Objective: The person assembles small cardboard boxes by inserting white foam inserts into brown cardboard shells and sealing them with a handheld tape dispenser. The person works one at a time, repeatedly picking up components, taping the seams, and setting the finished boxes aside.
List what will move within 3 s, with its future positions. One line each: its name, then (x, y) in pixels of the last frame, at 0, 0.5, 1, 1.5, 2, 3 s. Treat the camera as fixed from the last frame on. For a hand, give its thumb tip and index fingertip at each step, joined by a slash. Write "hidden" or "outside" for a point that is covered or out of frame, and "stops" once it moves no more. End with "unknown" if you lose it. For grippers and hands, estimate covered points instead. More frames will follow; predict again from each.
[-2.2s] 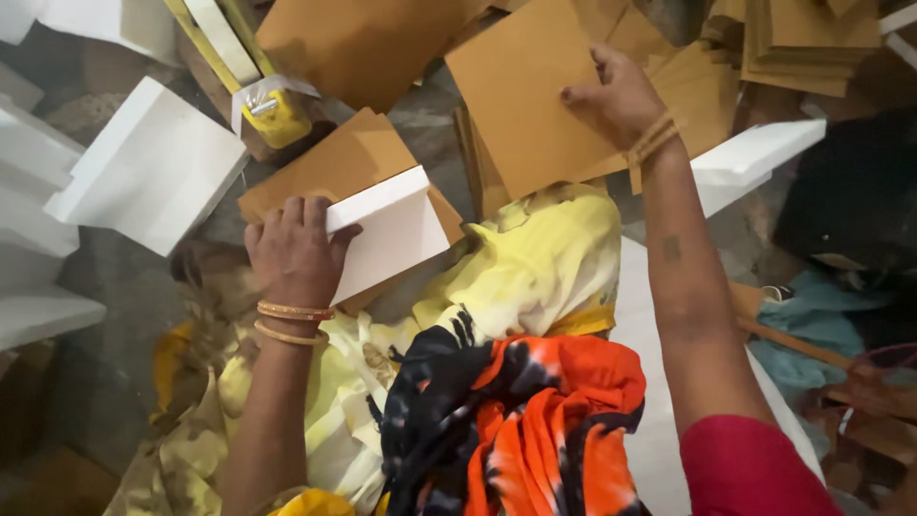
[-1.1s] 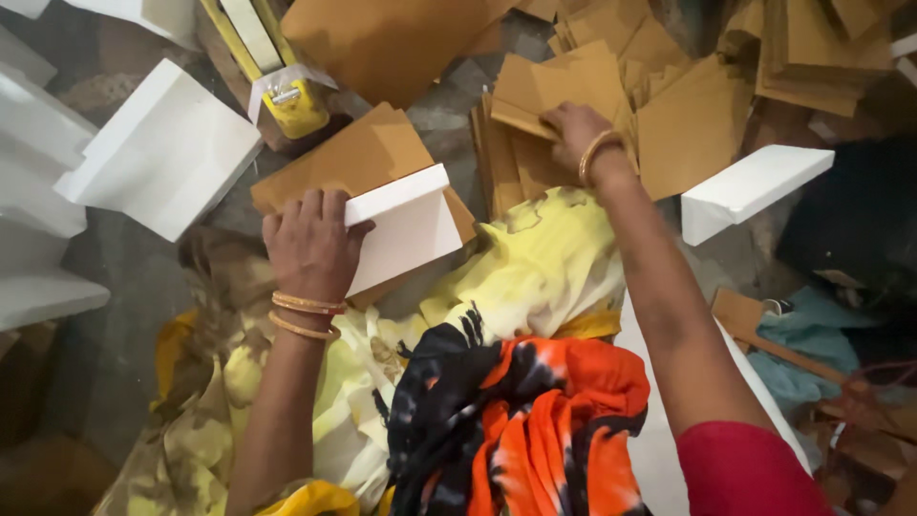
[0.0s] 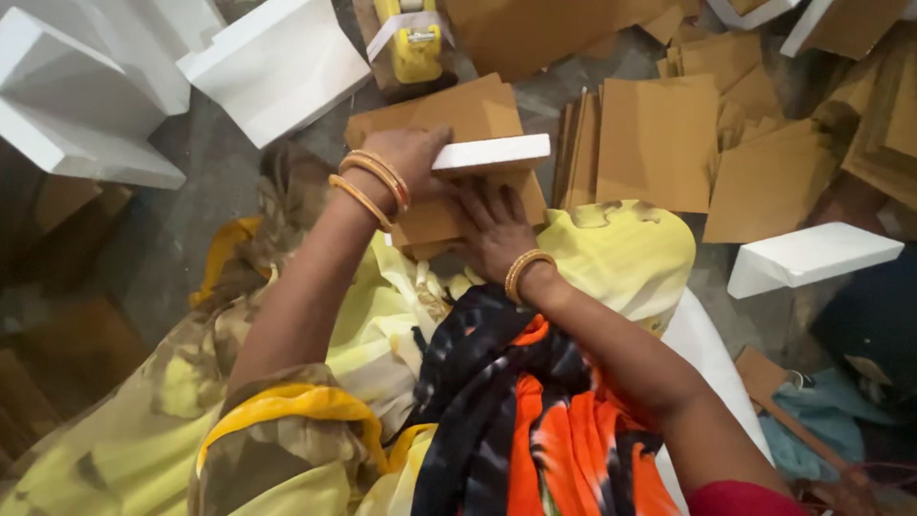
white L-shaped foam insert: (480, 155) (472, 149) (431, 140) (423, 144) (424, 128) (412, 129)
creased brown cardboard sheet: (466, 204) (471, 196) (447, 184) (443, 185) (435, 180) (429, 171)
left hand: (453, 183)/(439, 144) (437, 176)/(423, 138) (422, 159)/(409, 133) (406, 154)/(407, 141) (410, 143)/(406, 130) (389, 142)/(392, 120)
right hand: (451, 246)/(451, 192) (554, 140)/(542, 122) (514, 116)/(476, 127) (441, 1)/(438, 17) (482, 141)/(482, 144) (449, 55)/(452, 16)

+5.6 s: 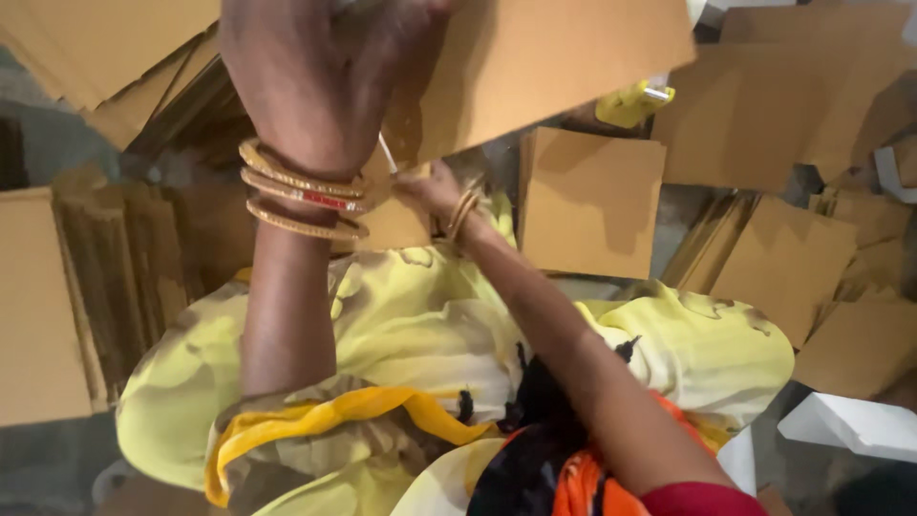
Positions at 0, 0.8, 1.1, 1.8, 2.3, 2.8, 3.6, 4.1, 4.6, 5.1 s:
white L-shaped foam insert: hidden (601, 168) (596, 166) (591, 127) (589, 126) (597, 136) (624, 141) (634, 139) (654, 125) (650, 142)
creased brown cardboard sheet: hidden (595, 215) (594, 211) (593, 176) (588, 176) (591, 184) (612, 187) (607, 182) (634, 173) (638, 188)
stack of brown cardboard sheets: (590, 201) (590, 201) (594, 191) (570, 175) (597, 177) stops
taped brown cardboard sheet: (384, 215) (332, 159) stops
right hand: (395, 179)/(403, 158) (661, 233)/(662, 226) (633, 224)/(658, 206) (599, 242)/(622, 194) (624, 150)/(639, 118) (642, 161)/(658, 125) (647, 28)/(637, 39) (637, 17)/(629, 35) (602, 148)/(601, 148) (583, 178)/(578, 162)

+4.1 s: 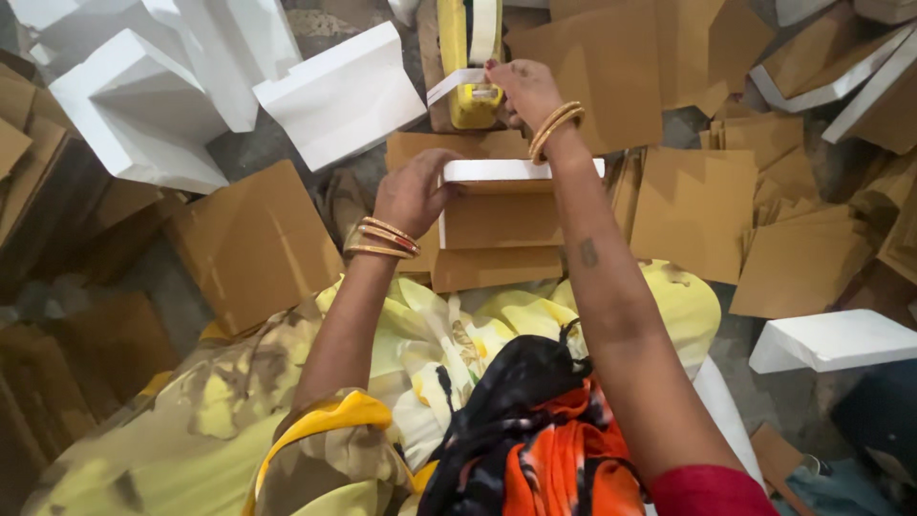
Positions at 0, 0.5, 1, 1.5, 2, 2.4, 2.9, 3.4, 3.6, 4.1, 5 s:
white L-shaped foam insert: (513, 171) (527, 154) (534, 167) (536, 163) (537, 158) (535, 161) (527, 157) (518, 163) (516, 165) (518, 167) (522, 189)
creased brown cardboard sheet: (502, 214) (525, 199) (536, 210) (530, 207) (538, 205) (537, 208) (518, 206) (512, 213) (512, 215) (510, 215) (514, 234)
left hand: (453, 182)/(453, 154) (460, 174)/(460, 146) (477, 191)/(476, 161) (478, 187)/(479, 157) (472, 184)/(476, 156) (493, 181)/(476, 160) (480, 186)/(474, 152) (477, 188)/(470, 155) (469, 193)/(468, 156) (477, 196)/(469, 160) (478, 218)/(485, 174)
right hand: (488, 64)/(490, 78) (491, 184)/(491, 183) (489, 211)/(481, 197) (497, 182)/(494, 190) (492, 196)/(490, 200) (488, 211)/(483, 201) (491, 118)/(508, 72) (480, 130)/(497, 68) (479, 129)/(504, 63) (480, 117)/(498, 66) (480, 157)/(476, 147)

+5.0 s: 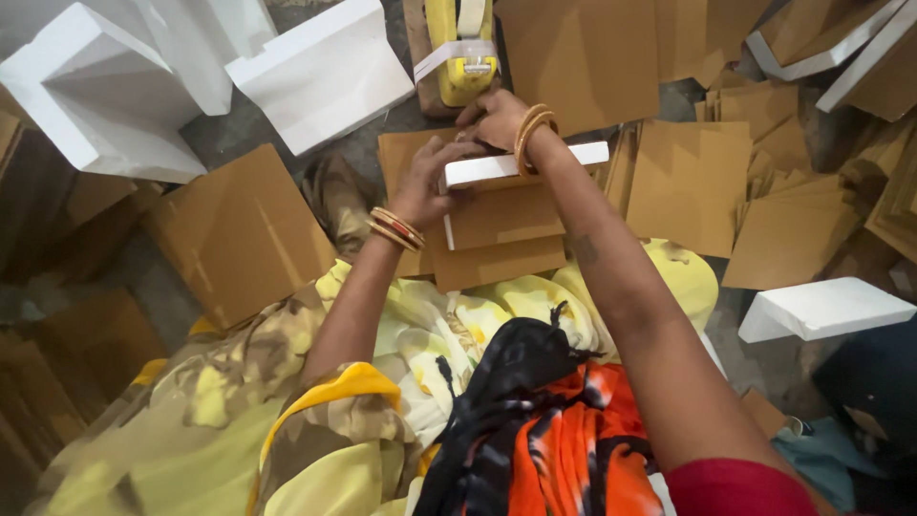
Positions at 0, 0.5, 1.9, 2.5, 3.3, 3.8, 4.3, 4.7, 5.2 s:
white L-shaped foam insert: (513, 166) (518, 162) (452, 157) (455, 138) (460, 144) (480, 185) (507, 179) (505, 172) (533, 137)
creased brown cardboard sheet: (506, 212) (508, 216) (461, 209) (463, 193) (464, 193) (478, 231) (496, 222) (500, 220) (530, 187)
left hand: (468, 197)/(475, 151) (452, 191)/(449, 153) (444, 165)/(449, 128) (449, 150)/(452, 116) (453, 158)/(459, 122) (473, 201)/(482, 169) (432, 182)/(449, 151) (449, 182)/(460, 146) (467, 165)/(468, 121)
right hand: (469, 135)/(465, 124) (465, 174)/(475, 144) (491, 81)/(489, 86) (503, 157)/(523, 142) (484, 112)/(487, 49) (508, 157)/(504, 137) (571, 156)/(556, 114) (491, 59)/(489, 69) (482, 174)/(479, 171)

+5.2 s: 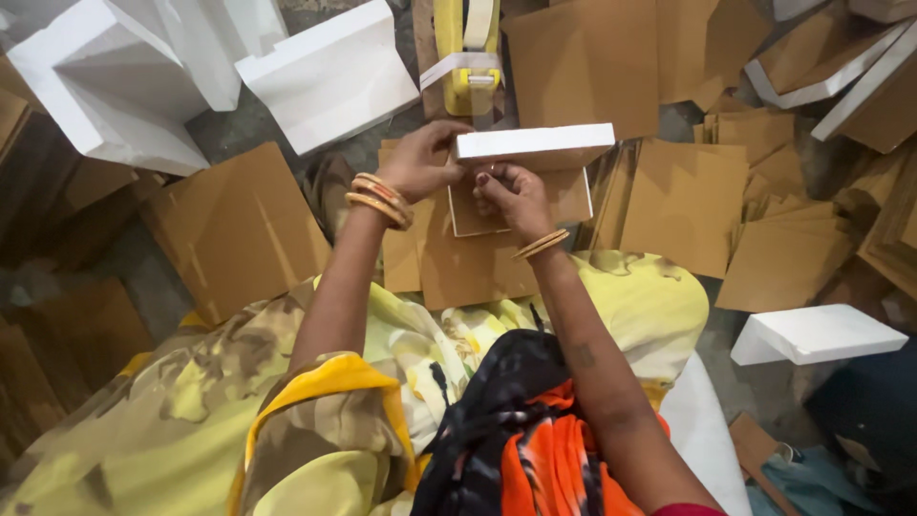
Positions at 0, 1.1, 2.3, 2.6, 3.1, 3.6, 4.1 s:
white L-shaped foam insert: (534, 142) (522, 136) (531, 184) (498, 196) (503, 201) (883, 144) hidden
creased brown cardboard sheet: (530, 191) (507, 193) (521, 233) (496, 242) (493, 243) outside hidden
stack of brown cardboard sheets: (470, 229) (470, 229) (470, 229) (470, 229) (470, 229) (470, 229) (492, 206)
left hand: (469, 166)/(471, 124) (457, 167)/(463, 129) (472, 214)/(467, 176) (449, 209)/(447, 180) (437, 202)/(441, 179) (436, 191)/(423, 153) (456, 203)/(438, 151)
right hand: (483, 176)/(480, 174) (478, 109)/(491, 46) (503, 202)/(510, 149) (561, 217)/(556, 188) (573, 234)/(575, 192) outside (731, 277)/(801, 256)

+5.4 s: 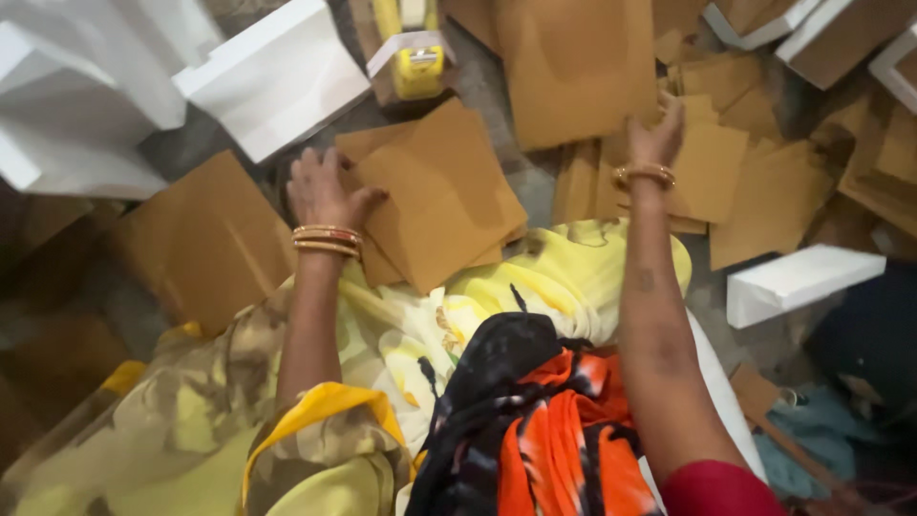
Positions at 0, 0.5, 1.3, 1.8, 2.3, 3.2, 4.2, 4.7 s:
white L-shaped foam insert: (275, 77) (260, 83) (463, 235) (434, 234) (444, 217) (440, 205) (373, 250) (371, 251)
flat brown cardboard sheet: (580, 64) (571, 83) (571, 83) (571, 83) (571, 83) (571, 83) (458, 213) (451, 214)
stack of brown cardboard sheets: (433, 195) (396, 200) (394, 194) (436, 214) (436, 214) (436, 214) (436, 214) hidden
left hand: (383, 196)/(348, 168) (368, 196)/(334, 172) (359, 181)/(330, 150) (420, 247)/(384, 180) (410, 222)/(402, 186) (416, 203)/(400, 174) (391, 183)/(394, 173) (394, 182)/(395, 171)
right hand: (624, 107)/(657, 86) (312, 87)/(264, 38) (498, 217)/(484, 184) (483, 222)/(462, 209) (475, 209)/(494, 163) (548, 159)/(555, 103) (524, 206)/(534, 168) (486, 223)/(522, 158)

